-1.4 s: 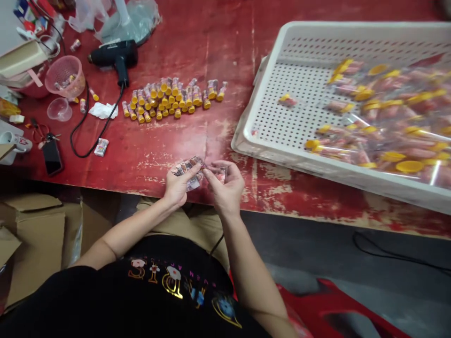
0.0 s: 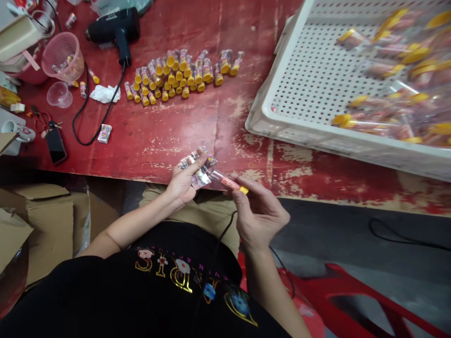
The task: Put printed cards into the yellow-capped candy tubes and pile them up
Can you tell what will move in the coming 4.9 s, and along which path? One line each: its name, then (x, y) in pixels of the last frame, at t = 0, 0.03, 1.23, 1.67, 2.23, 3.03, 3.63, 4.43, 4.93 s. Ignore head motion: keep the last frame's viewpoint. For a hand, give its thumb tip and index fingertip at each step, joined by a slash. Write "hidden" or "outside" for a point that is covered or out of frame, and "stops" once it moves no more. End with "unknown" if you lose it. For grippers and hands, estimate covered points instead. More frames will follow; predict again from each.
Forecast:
stack of printed cards: (195, 170) (195, 170) (198, 159) (185, 151) (192, 136) (192, 155) (193, 156) (197, 153) (180, 147)
yellow-capped candy tube: (230, 182) (230, 181) (213, 145) (237, 53) (232, 58) (232, 58) (232, 58) (232, 58) hidden
yellow-capped candy tube: hidden hidden hidden hidden (320, 73) (232, 164) (220, 161) (216, 146) (232, 54)
left hand: (209, 153)/(203, 155) (209, 154)/(204, 156) (216, 145)/(206, 135) (193, 140)/(191, 139) (206, 127)/(199, 127) (202, 138)/(197, 139) (214, 146)/(202, 137) (225, 152)/(210, 133) (186, 134)/(183, 132)
right hand: (233, 190)/(242, 176) (232, 191)/(242, 176) (224, 146)/(226, 142) (247, 44)/(243, 47) (262, 99)/(270, 103) (221, 167)/(231, 146) (227, 183)/(230, 165) (223, 157)/(225, 150) (232, 50)/(230, 47)

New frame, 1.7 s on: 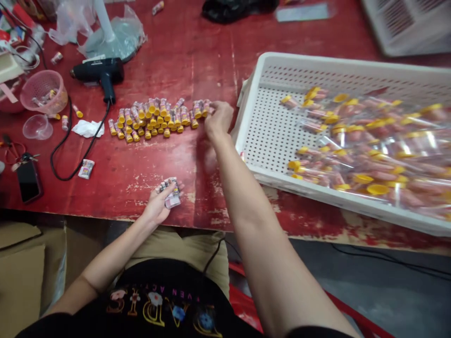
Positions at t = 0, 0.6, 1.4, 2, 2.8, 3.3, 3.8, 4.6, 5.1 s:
stack of printed cards: (170, 193) (176, 183) (177, 204) (178, 208) (181, 206) (165, 191) (176, 186) (166, 201) (172, 213)
yellow-capped candy tube: hidden (276, 145) (214, 220) (204, 220) (199, 202) (206, 107) stops
yellow-capped candy tube: hidden hidden hidden hidden hidden hidden hidden (200, 208) (204, 225)
left hand: (177, 184)/(176, 182) (189, 178)/(182, 174) (186, 189)/(180, 189) (197, 204)/(185, 189) (207, 213)/(193, 186) (170, 178)/(167, 175) (188, 178)/(181, 177) (176, 185)/(169, 189) (187, 201)/(180, 198)
right hand: (217, 102)/(214, 103) (234, 158)/(241, 160) (205, 221)/(212, 203) (212, 240)/(213, 232) (206, 214)/(207, 209) (206, 105)/(204, 102) unknown

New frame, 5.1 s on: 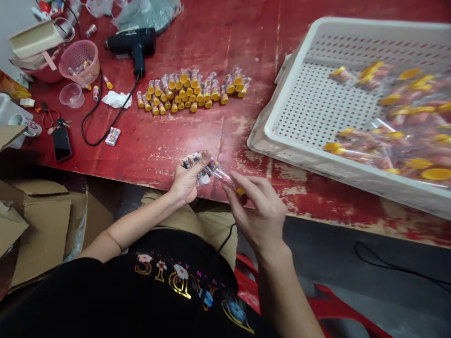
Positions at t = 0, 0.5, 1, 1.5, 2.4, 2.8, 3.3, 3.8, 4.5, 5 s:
stack of printed cards: (196, 168) (201, 172) (203, 168) (198, 150) (204, 153) (224, 151) (234, 172) (220, 174) (221, 176) (226, 177)
yellow-capped candy tube: (227, 179) (222, 177) (221, 158) (211, 139) hidden hidden hidden hidden hidden hidden
yellow-capped candy tube: hidden hidden hidden hidden (360, 103) (257, 164) (285, 182) (291, 190) (258, 193) (255, 195)
left hand: (214, 152)/(204, 157) (224, 163)/(215, 159) (226, 162)/(215, 144) (215, 136)/(203, 127) (225, 146)/(212, 144) (255, 150)/(234, 145) (258, 163)/(235, 155) (250, 162)/(230, 162) (246, 166)/(230, 160) (258, 172)/(240, 162)
right hand: (228, 189)/(230, 170) (227, 187)/(233, 168) (225, 169)/(232, 158) (217, 147)/(221, 135) (340, 97)/(344, 113) (242, 162)/(241, 163) (261, 168)/(260, 166) (302, 192)/(308, 178) (262, 211)/(272, 199) (257, 209)/(267, 200)

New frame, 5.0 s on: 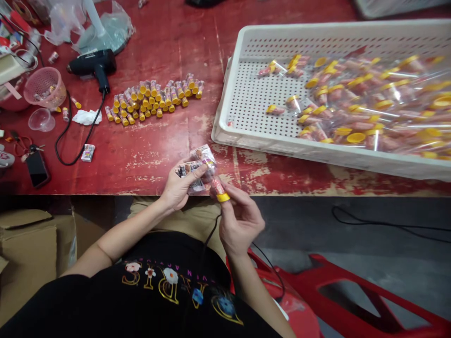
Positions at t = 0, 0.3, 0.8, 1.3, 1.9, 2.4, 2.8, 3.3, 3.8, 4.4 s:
stack of printed cards: (190, 176) (187, 176) (187, 179) (189, 182) (182, 179) (186, 182) stops
yellow-capped candy tube: (218, 187) (226, 186) (219, 186) (215, 188) (217, 188) (211, 186) (211, 186) (210, 188) (213, 189) (206, 187)
left hand: (211, 166)/(201, 160) (202, 159)/(200, 159) (196, 159)/(197, 162) (202, 163)/(201, 168) (191, 157)/(190, 162) (195, 158)/(194, 166) (201, 162)/(197, 168) (200, 163)/(197, 171) (199, 166)/(198, 171) (206, 167)/(201, 173)
right hand: (222, 199)/(227, 190) (232, 195)/(237, 188) (222, 194)/(227, 187) (222, 196)/(223, 189) (223, 196)/(225, 189) (219, 194)/(219, 186) (219, 198)/(220, 189) (219, 201)/(217, 192) (224, 202)/(222, 193) (211, 201)/(214, 190)

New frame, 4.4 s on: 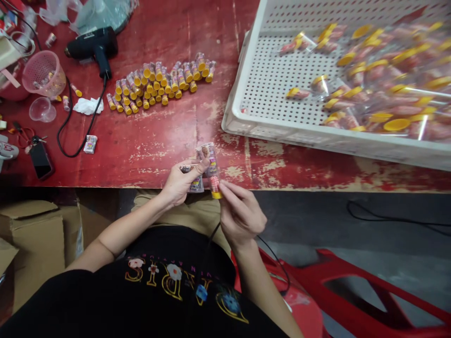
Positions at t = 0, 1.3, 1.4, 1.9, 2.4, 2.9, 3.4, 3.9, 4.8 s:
stack of printed cards: (193, 178) (178, 158) (174, 158) (181, 152) (187, 157) (190, 170) (193, 173) (191, 172) (196, 174)
yellow-capped candy tube: (214, 180) (193, 77) (198, 68) hidden hidden hidden hidden hidden hidden
yellow-capped candy tube: (297, 93) (297, 93) (297, 93) (299, 87) (223, 154) (244, 164) (236, 176) (246, 170) (215, 167)
left hand: (215, 159)/(209, 166) (181, 143)/(184, 142) (177, 146)/(178, 142) (188, 134)/(185, 139) (199, 140)/(191, 144) (195, 141)/(192, 155) (208, 151)/(199, 157) (203, 146)/(197, 157) (217, 157)/(207, 149)
right hand: (219, 196)/(223, 184) (197, 86)/(197, 82) (189, 73)/(187, 71) (287, 65)/(301, 75) (199, 147)/(205, 147) (247, 162)/(246, 147) (229, 168)/(224, 166) (261, 162)/(251, 150) (221, 175)/(225, 167)

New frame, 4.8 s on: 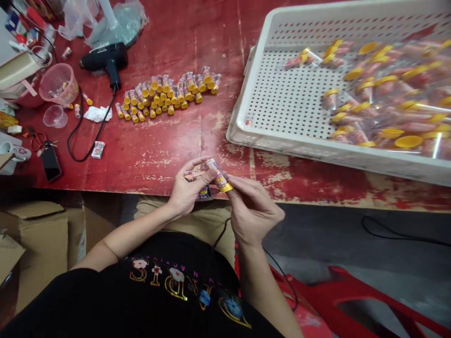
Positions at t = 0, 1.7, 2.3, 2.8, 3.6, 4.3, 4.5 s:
stack of printed cards: (200, 184) (190, 162) (182, 181) (188, 187) (191, 186) (197, 191) (195, 187)
yellow-capped candy tube: hidden (321, 95) (215, 177) (234, 178) (217, 191) (219, 178) (215, 173)
left hand: (221, 169)/(211, 159) (199, 147)/(194, 148) (195, 160)/(189, 170) (201, 163)/(196, 174) (211, 174)/(203, 169) (220, 180)/(214, 175) (216, 175)/(212, 170)
right hand: (225, 186)/(229, 179) (297, 103)/(304, 102) (200, 168)/(203, 174) (243, 180)/(249, 169) (222, 208)/(224, 192) (226, 191)/(228, 183) (223, 184)/(226, 175)

